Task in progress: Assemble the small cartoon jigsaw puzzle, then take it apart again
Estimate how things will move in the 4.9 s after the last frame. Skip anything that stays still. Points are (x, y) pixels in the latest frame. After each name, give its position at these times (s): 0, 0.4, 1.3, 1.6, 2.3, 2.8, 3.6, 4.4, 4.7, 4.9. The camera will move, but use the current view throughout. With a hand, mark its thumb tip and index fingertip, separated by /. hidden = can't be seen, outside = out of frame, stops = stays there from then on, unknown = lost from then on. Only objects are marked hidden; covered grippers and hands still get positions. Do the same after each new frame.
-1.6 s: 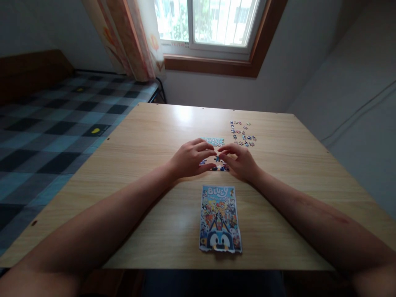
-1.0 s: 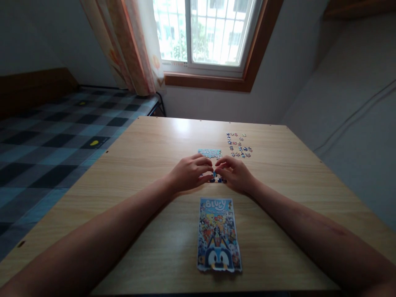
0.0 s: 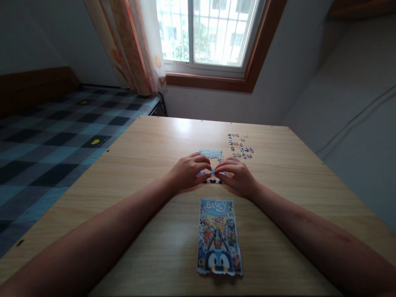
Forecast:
left hand: (211, 175)/(212, 172) (210, 179)/(214, 163) (207, 174)/(214, 166) (204, 167)/(209, 166) (198, 159)/(197, 151) (194, 154)/(194, 149) stops
right hand: (215, 174)/(215, 177) (215, 178)/(213, 181) (225, 163)/(220, 164) (254, 142)/(248, 141) (251, 148)/(248, 146) (254, 148)/(249, 144) (255, 149)/(249, 144) unknown

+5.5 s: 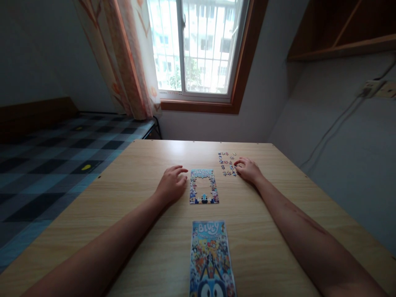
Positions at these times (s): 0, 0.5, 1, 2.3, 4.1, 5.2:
blue and white jigsaw piece: (220, 157) (220, 157) (220, 157) (220, 157) hidden (197, 194)
left hand: (185, 177)/(188, 173) (185, 177)/(188, 174) (185, 177)/(188, 174) (184, 177)/(187, 174) (185, 177)/(189, 174) (194, 191)/(196, 179)

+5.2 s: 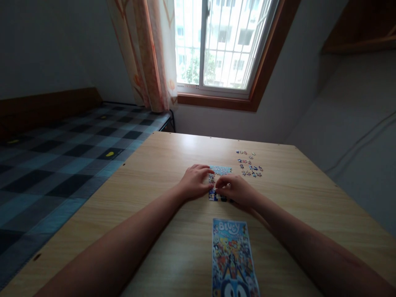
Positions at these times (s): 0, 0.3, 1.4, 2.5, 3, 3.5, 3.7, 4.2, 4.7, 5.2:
blue and white jigsaw piece: (215, 189) (215, 189) (219, 196) stops
navy and white jigsaw piece: (238, 152) (238, 152) (238, 152) (238, 152) (238, 152) (234, 152) (231, 154) (223, 158) (228, 179) (226, 186)
left hand: (212, 186)/(214, 174) (213, 186)/(214, 175) (215, 192)/(217, 175) (211, 173)/(212, 169) (210, 172)/(212, 169) (211, 174)/(212, 169) (211, 173)/(211, 168) (211, 174)/(212, 168) (222, 185)/(224, 179) (225, 187)/(225, 185)
right hand: (218, 191)/(217, 191) (217, 191)/(216, 191) (223, 196)/(223, 202) (233, 148)/(236, 147) unknown

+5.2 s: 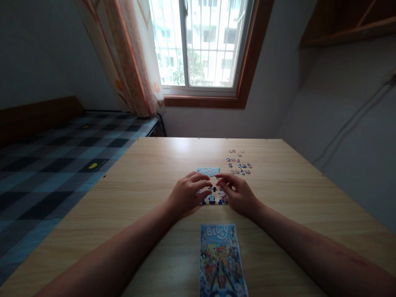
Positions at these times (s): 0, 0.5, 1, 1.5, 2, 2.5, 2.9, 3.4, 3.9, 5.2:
navy and white jigsaw piece: (215, 189) (213, 187) (217, 193) (216, 198) stops
left hand: (212, 191)/(212, 188) (211, 191)/(210, 187) (210, 195)/(213, 188) (209, 198)/(213, 199) (209, 198)/(213, 200) (208, 198)/(213, 199) (208, 198)/(212, 198) (195, 177)/(198, 171) (193, 177)/(193, 171) (192, 177)/(195, 174)
right hand: (219, 185)/(215, 178) (215, 191)/(214, 193) (218, 194)/(217, 196) (220, 199)/(218, 203) (231, 186)/(221, 190) (228, 194)/(221, 202) (225, 195)/(219, 202) (232, 179)/(225, 185) (235, 174)/(227, 169) (223, 163)/(224, 163)

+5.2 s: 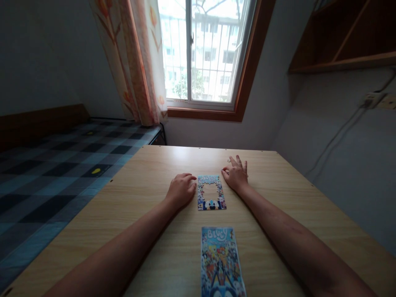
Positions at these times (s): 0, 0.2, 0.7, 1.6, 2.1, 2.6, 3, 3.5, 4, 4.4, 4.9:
dark blue jigsaw piece: (224, 170) (223, 169) (222, 171) (208, 191) (209, 193) (207, 198) (207, 194) (209, 185) (208, 185) (208, 186) (209, 190)
left hand: (194, 183)/(197, 180) (194, 183)/(197, 181) (194, 183)/(197, 183) (206, 191)/(208, 186) (208, 194)/(208, 195) (199, 184)/(201, 185) (200, 184)/(203, 185) (209, 191)/(207, 186) (208, 191)/(206, 188) (205, 188)/(209, 184) (208, 191)/(210, 186)
right hand: (223, 171)/(223, 171) (223, 171)/(224, 170) (225, 173)/(223, 172) (210, 188)/(206, 181) (209, 191)/(205, 180) (207, 202)/(205, 202) (209, 193)/(208, 197) (210, 184)/(210, 187) (209, 188)/(206, 184) (210, 188)/(208, 176) (210, 187)/(209, 176)

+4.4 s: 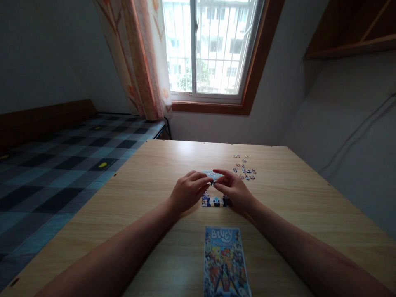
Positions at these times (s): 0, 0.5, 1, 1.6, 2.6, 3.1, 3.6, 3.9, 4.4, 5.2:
dark blue jigsaw piece: (212, 183) (213, 188) (211, 192) (210, 194) stops
left hand: (209, 184)/(213, 181) (212, 188)/(214, 183) (210, 194)/(211, 191) (207, 190)/(209, 190) (203, 190)/(208, 192) (207, 189)/(208, 179) (209, 189)/(204, 174) (202, 179)/(199, 171) (197, 180)/(192, 171) (187, 172)/(180, 164)
right hand: (214, 185)/(212, 172) (214, 184)/(213, 172) (217, 188)/(214, 190) (216, 191)/(212, 193) (211, 197)/(209, 201) (226, 174)/(222, 177) (223, 175)/(221, 179) (223, 175)/(221, 180) (230, 188)/(224, 185) (263, 163)/(259, 158)

